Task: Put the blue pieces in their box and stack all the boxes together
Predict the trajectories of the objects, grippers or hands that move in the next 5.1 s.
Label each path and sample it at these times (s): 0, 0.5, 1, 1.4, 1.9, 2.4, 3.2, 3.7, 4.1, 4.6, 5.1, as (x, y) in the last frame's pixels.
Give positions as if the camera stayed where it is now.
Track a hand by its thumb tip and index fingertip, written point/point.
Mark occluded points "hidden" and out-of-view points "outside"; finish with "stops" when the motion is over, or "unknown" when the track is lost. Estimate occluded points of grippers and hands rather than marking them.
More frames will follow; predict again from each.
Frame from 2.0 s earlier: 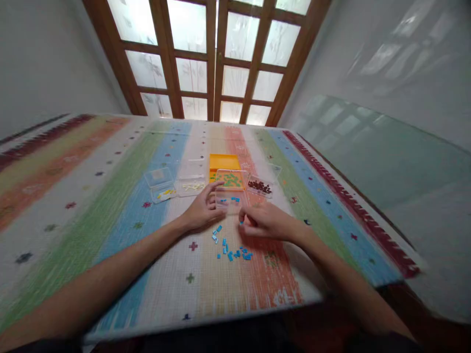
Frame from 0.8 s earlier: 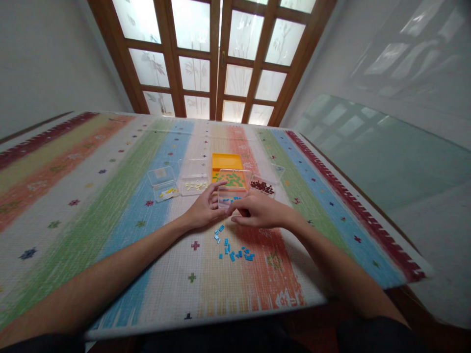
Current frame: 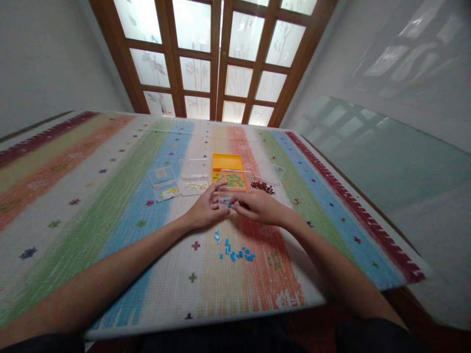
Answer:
small light blue piece: (217, 233) (217, 233) (217, 233) (217, 233) (217, 233) (223, 224) hidden hidden hidden hidden hidden
right hand: (234, 206)/(230, 209) (232, 198)/(230, 199) (233, 197)/(228, 195) (223, 230)/(219, 235) (222, 232)/(220, 235) (226, 223)/(222, 218) (226, 198)/(222, 196) (225, 233)/(221, 235) (222, 239)/(217, 240) (224, 243)/(224, 244) (224, 239)/(224, 241)

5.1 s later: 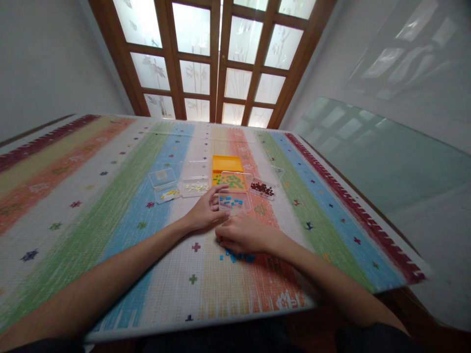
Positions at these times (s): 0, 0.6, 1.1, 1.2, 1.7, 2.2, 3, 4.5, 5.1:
small light blue piece: hidden (215, 237) (215, 237) (215, 237) (215, 237) (215, 237) (215, 237) (226, 203) hidden
small light blue piece: (218, 240) (219, 242) (236, 200) (239, 197) hidden hidden hidden hidden hidden
small blue piece: (228, 244) (228, 244) (228, 244) (228, 244) (228, 244) (228, 245) (238, 204) hidden hidden
right hand: (224, 240)/(225, 242) (226, 242)/(229, 247) (239, 202)/(237, 205) (241, 198)/(239, 200) (242, 199)/(237, 200) (236, 244)/(225, 249) (240, 205)/(238, 207) (229, 205)/(223, 204) (234, 210)/(227, 212)

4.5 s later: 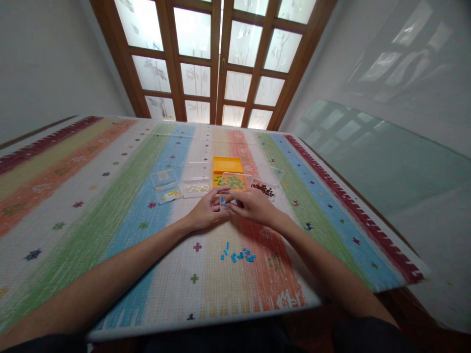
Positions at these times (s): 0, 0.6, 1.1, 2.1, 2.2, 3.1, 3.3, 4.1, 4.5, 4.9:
small blue piece: (227, 244) (227, 244) (227, 246) (243, 201) (243, 202) hidden hidden hidden hidden hidden
right hand: (229, 205)/(224, 204) (234, 210)/(228, 212) (234, 246)/(230, 254) (246, 202)/(245, 204) (246, 203)/(244, 204) (246, 200)/(241, 199) (248, 201)/(243, 202) (253, 253)/(245, 256) (252, 250)/(247, 252) (247, 253)/(247, 254)

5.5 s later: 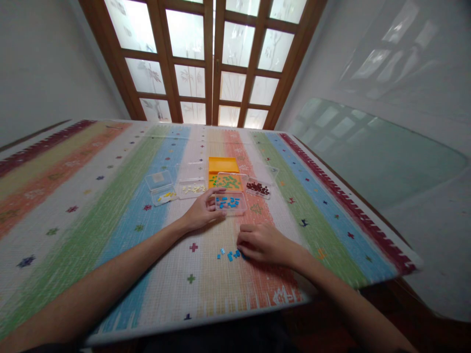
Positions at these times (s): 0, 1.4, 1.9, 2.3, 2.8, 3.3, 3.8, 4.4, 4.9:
right hand: (241, 247)/(242, 249) (243, 245)/(240, 243) (239, 242)/(239, 239) (240, 215)/(240, 214) (230, 202)/(229, 200) (237, 200)/(233, 200) (248, 265)/(240, 250) (250, 254)/(243, 254) (247, 247)/(241, 250)

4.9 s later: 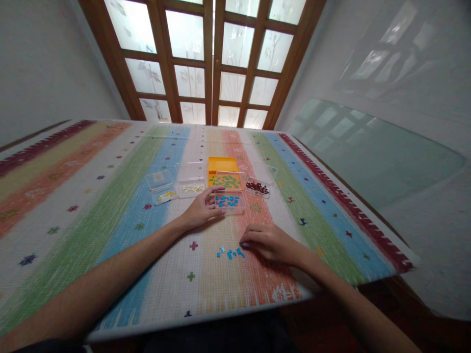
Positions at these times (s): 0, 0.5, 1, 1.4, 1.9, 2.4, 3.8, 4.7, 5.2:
small blue piece: hidden (248, 247) (248, 247) (248, 247) (248, 247) (248, 247) (248, 247) (242, 219) (240, 202)
right hand: (246, 245)/(241, 248) (244, 215)/(240, 217) (240, 203)/(238, 206) (242, 230)/(240, 234) (242, 253)/(237, 257) (241, 206)/(240, 207) (249, 250)/(246, 247) (247, 220)/(245, 222) (242, 204)/(240, 207)

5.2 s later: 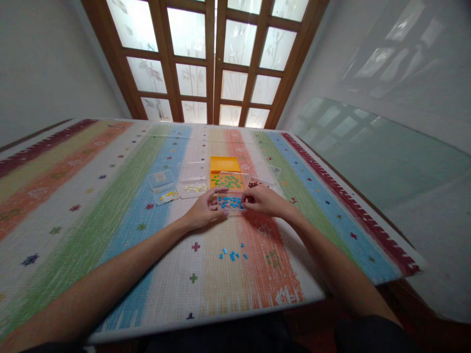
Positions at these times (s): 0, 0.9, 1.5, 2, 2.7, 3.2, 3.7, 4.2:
small blue piece: (242, 245) (242, 244) (240, 227) (229, 202) hidden hidden hidden hidden
small blue piece: (245, 256) (245, 256) (245, 256) (245, 256) (245, 256) (245, 258) (244, 246) (238, 200)
right hand: (245, 204)/(243, 208) (249, 247)/(243, 250) (244, 227)/(241, 230) (233, 203)/(230, 204) (243, 232)/(245, 233) (245, 266)/(246, 261) (249, 248)/(247, 252) (239, 202)/(237, 204)

